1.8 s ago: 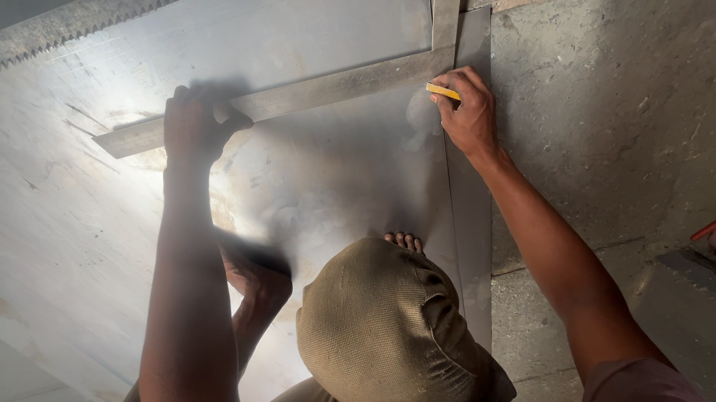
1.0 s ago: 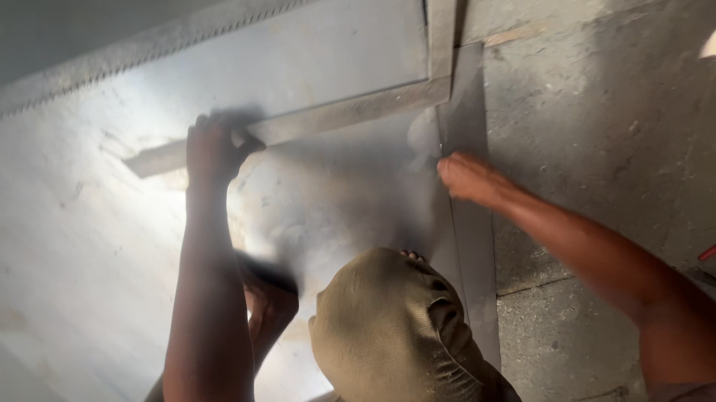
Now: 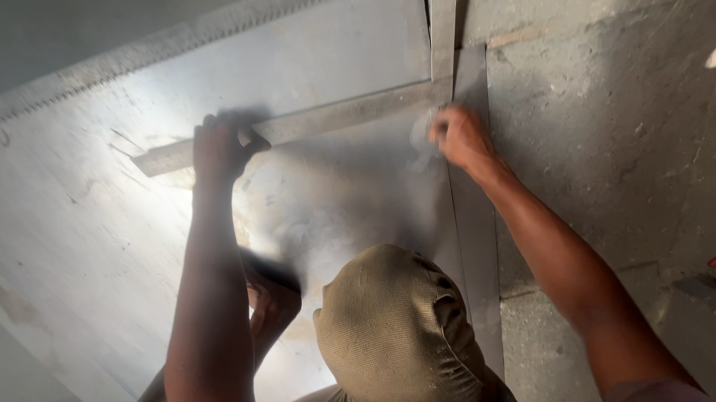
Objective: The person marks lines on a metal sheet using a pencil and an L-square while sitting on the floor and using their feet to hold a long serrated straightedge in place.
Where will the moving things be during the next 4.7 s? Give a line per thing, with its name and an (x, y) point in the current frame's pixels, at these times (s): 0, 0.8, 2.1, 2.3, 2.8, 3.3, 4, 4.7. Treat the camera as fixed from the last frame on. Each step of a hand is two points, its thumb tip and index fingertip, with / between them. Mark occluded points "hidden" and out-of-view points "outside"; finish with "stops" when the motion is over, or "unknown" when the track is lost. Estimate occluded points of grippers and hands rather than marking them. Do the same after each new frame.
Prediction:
metal L-square: (327, 118) (302, 137) (306, 126) (319, 123) (290, 135) (301, 134) (294, 136) (292, 135)
yellow marking pencil: hidden (378, 146) (377, 156) (377, 158) (373, 125) (386, 122) (378, 127) (174, 210)
left hand: (266, 143)/(252, 126) (180, 183)/(152, 180) (182, 177)/(175, 153) (185, 179)/(172, 153) (191, 179)/(168, 155) (190, 185)/(184, 156) (186, 182)/(179, 156) (180, 155)/(173, 148)
right hand: (430, 146)/(432, 143) (377, 145)/(379, 144) (372, 139)/(378, 136) (355, 152)/(362, 155) (366, 128)/(390, 106) (385, 125)/(390, 120) (376, 127)/(381, 126) (192, 216)/(181, 204)

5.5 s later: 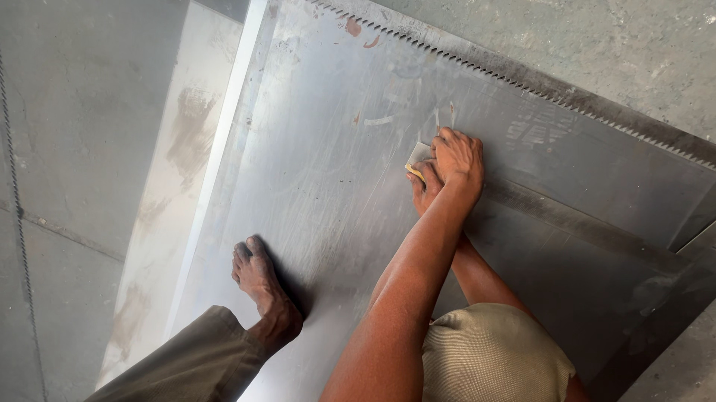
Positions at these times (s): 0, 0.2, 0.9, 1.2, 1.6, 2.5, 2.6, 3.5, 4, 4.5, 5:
metal L-square: (559, 216) (561, 214) (558, 215) (311, 89) (263, 89) (299, 102) (296, 101) (302, 105) (296, 104) (297, 104) (291, 100)
yellow marking pencil: (414, 171) (412, 169) hidden hidden hidden (361, 170) (360, 171) (322, 141) (245, 102) stops
left hand: (466, 160)/(458, 155) (466, 159)/(459, 154) (438, 164)/(436, 145) (213, 32)/(196, 20) (188, 72)/(186, 51) (204, 73)/(202, 63) (202, 72)/(204, 61) (205, 77)/(207, 62) stops
right hand: (410, 175)/(415, 166) (411, 172)/(416, 168) (484, 218)/(490, 214) (525, 141)/(525, 112) (357, 165)/(394, 149) (353, 168)/(397, 149) (353, 168)/(397, 149) (319, 141)/(323, 127) (244, 106)/(245, 96) (249, 106)/(250, 99) (244, 121)/(245, 115)

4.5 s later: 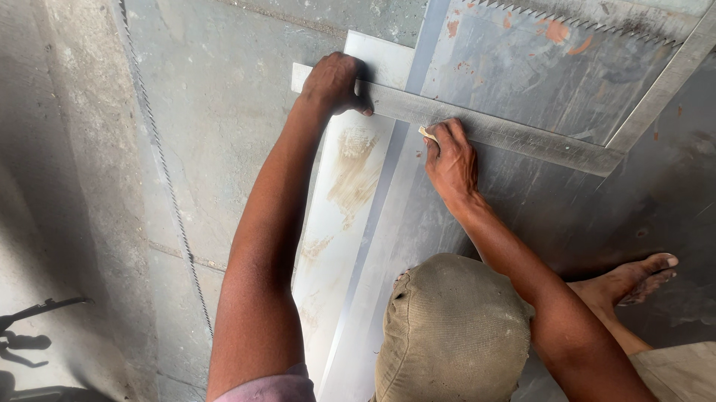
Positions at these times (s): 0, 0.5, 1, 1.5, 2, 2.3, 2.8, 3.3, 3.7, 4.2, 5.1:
metal L-square: (475, 126) (469, 123) (473, 123) (464, 129) (479, 124) (430, 213) (470, 168) (475, 160) (470, 154) stops
yellow marking pencil: (427, 134) (429, 135) (431, 135) (492, 87) (567, 29) outside (608, 2) (604, 33) (615, 6) (570, 51) (569, 52)
long serrated steel straightedge: (621, 18) (621, 18) (621, 18) (621, 18) (621, 18) outside outside stops
left hand: (366, 112)/(362, 91) (365, 112)/(361, 93) (367, 113)/(358, 93) (369, 114)/(362, 94) (360, 135)/(350, 118) (359, 272)/(340, 268) (442, 262)/(413, 263) (443, 254)/(413, 249) stops
right hand: (428, 140)/(430, 133) (426, 158)/(425, 151) (428, 139)/(430, 131) (458, 198)/(458, 193) unknown

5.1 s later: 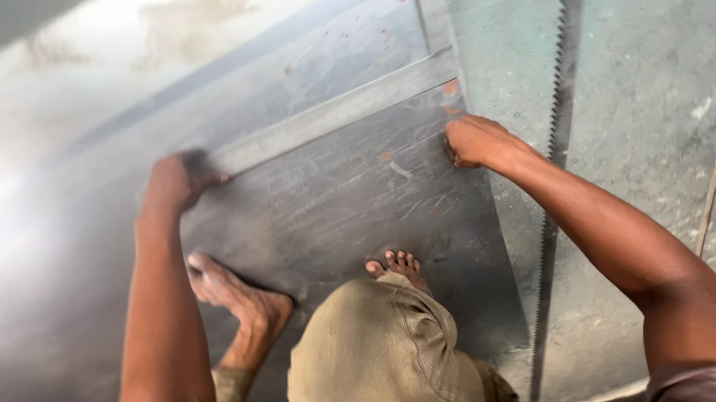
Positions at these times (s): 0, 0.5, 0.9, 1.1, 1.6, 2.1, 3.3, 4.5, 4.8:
metal L-square: (324, 118) (322, 123) (320, 123) (322, 125) (277, 161) (285, 151) (278, 158) stops
yellow marking pencil: (445, 101) (445, 101) (439, 103) hidden hidden hidden (227, 213) (227, 204) (228, 202)
left hand: (225, 180)/(199, 155) (227, 183)/(201, 158) (225, 183)/(200, 158) (226, 181)/(200, 155) (161, 241)/(126, 231) (171, 229)/(142, 208) stops
right hand: (450, 128)/(451, 131) (435, 105)/(436, 97) (441, 107)/(435, 108) (425, 147)/(416, 145) (388, 140)/(390, 135) (390, 134)/(390, 131) (235, 219)/(227, 213) (237, 203)/(234, 203) (237, 202)/(233, 200)

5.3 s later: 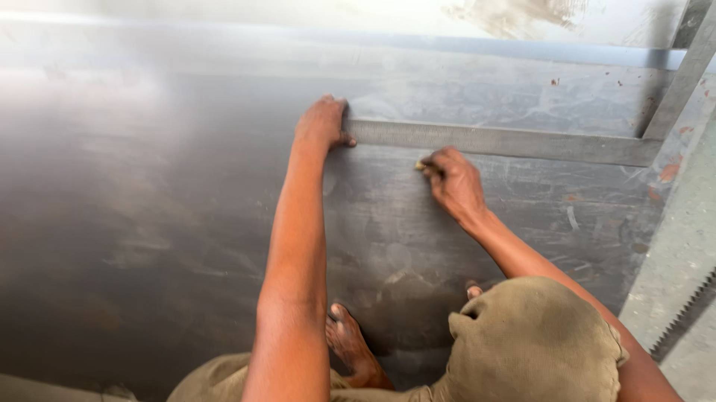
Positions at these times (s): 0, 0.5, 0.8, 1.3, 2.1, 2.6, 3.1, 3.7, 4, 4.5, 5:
yellow marking pencil: (422, 166) (429, 152) (427, 148) (430, 153) (418, 176) (417, 147) (450, 173) (417, 149) (408, 143) (419, 150) hidden
right hand: (429, 175)/(424, 172) (430, 156)/(429, 150) (433, 150)/(431, 149) (428, 161)/(426, 153) (426, 182)/(421, 172) (426, 167)/(422, 168) (448, 175)/(448, 167) (413, 155)/(414, 148) (419, 150)/(416, 151) (415, 155)/(415, 148) (412, 189)/(407, 190)

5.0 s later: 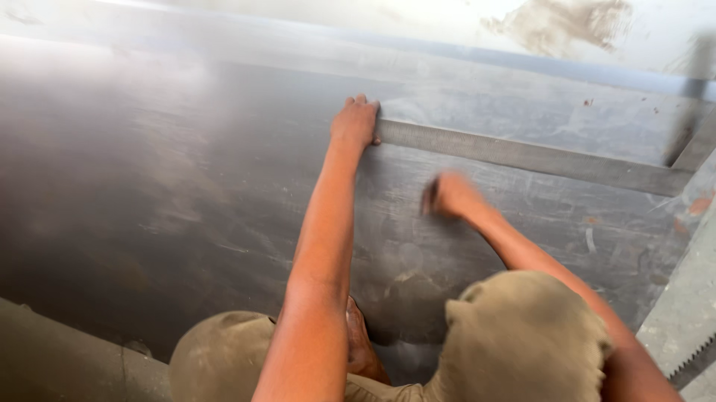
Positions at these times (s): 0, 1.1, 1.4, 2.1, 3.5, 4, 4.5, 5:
metal L-square: (520, 155) (305, 113) (308, 114) (311, 112) (301, 114) stops
left hand: (373, 136)/(372, 106) (197, 103)/(192, 71) (194, 102)/(192, 80) (195, 105)/(189, 81) (194, 109)/(191, 84) (194, 108)/(191, 83) (197, 109)/(193, 84) (196, 107)/(191, 79)
right hand: (432, 194)/(427, 194) (379, 146)/(382, 146) (377, 147)/(380, 146) (381, 144)/(383, 143) (229, 125)/(229, 116) (233, 121)/(234, 115) (241, 122)/(241, 115) (258, 167)/(260, 169)

